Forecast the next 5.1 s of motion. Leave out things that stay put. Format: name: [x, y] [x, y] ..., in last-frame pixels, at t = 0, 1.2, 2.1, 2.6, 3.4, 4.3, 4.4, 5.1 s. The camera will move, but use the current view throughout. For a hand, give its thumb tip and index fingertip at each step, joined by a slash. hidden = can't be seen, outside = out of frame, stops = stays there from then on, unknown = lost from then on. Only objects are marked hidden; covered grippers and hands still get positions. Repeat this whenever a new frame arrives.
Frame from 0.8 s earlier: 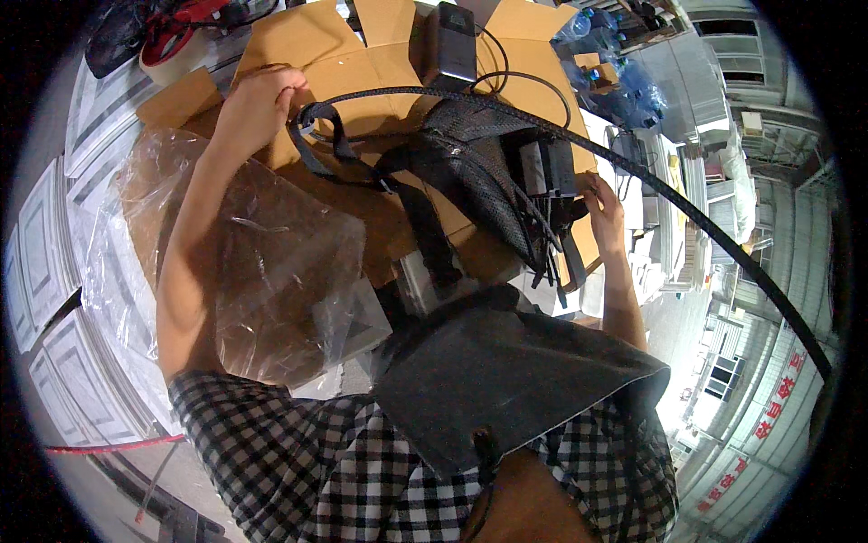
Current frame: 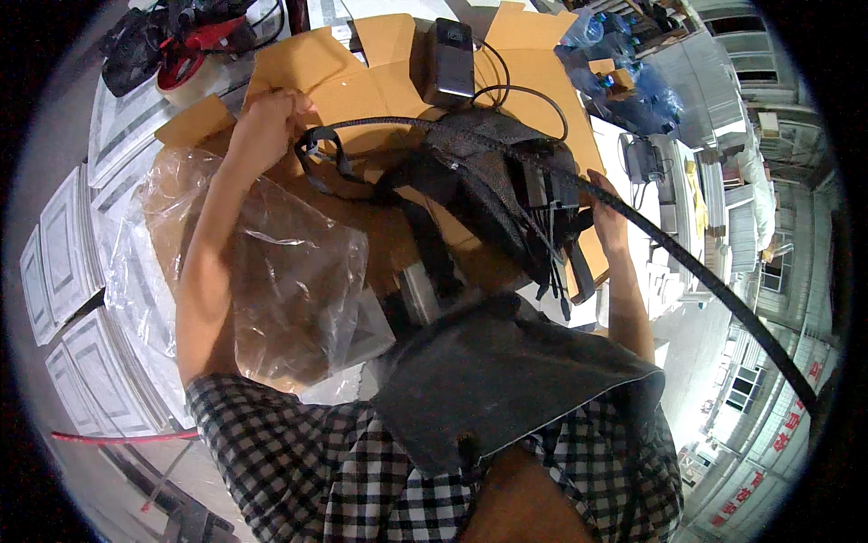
black rectangular power bank: [452, 61] [452, 61] [452, 61] [452, 61] [448, 62] [435, 65] [434, 58] [431, 33]
left hand: [287, 118]/[307, 110] [299, 105]/[310, 97] [405, 51]/[427, 32] [413, 83]/[431, 47] [419, 83]/[475, 67] [424, 69]/[437, 65] [426, 65]/[440, 61] [420, 54]/[451, 35]
right hand: [595, 196]/[587, 172] [527, 116]/[531, 96] unknown

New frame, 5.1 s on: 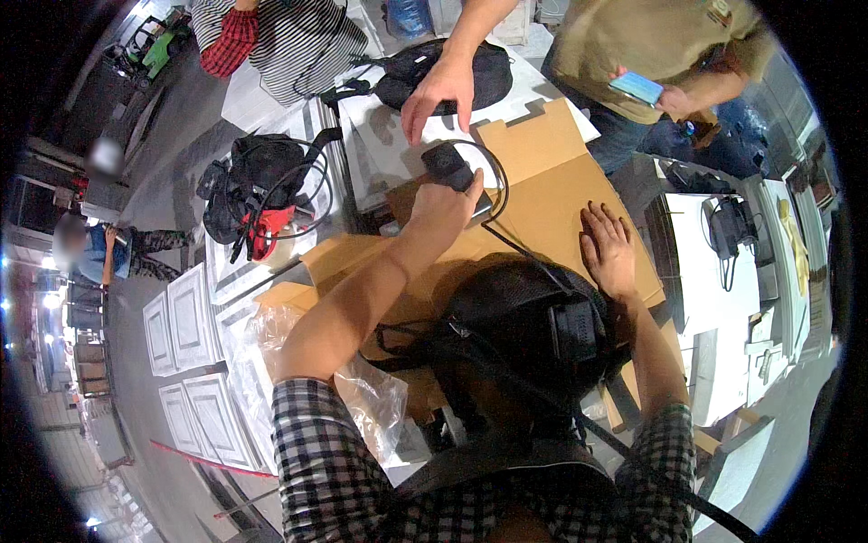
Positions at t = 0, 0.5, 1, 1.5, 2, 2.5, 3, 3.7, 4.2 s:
left hand: [456, 201]/[481, 172] [436, 202]/[451, 175] [419, 177]/[434, 160] [424, 177]/[441, 161] [418, 178]/[438, 160] [418, 177]/[429, 167] [417, 183]/[434, 170] [411, 189]/[416, 179] [434, 190]/[436, 187]

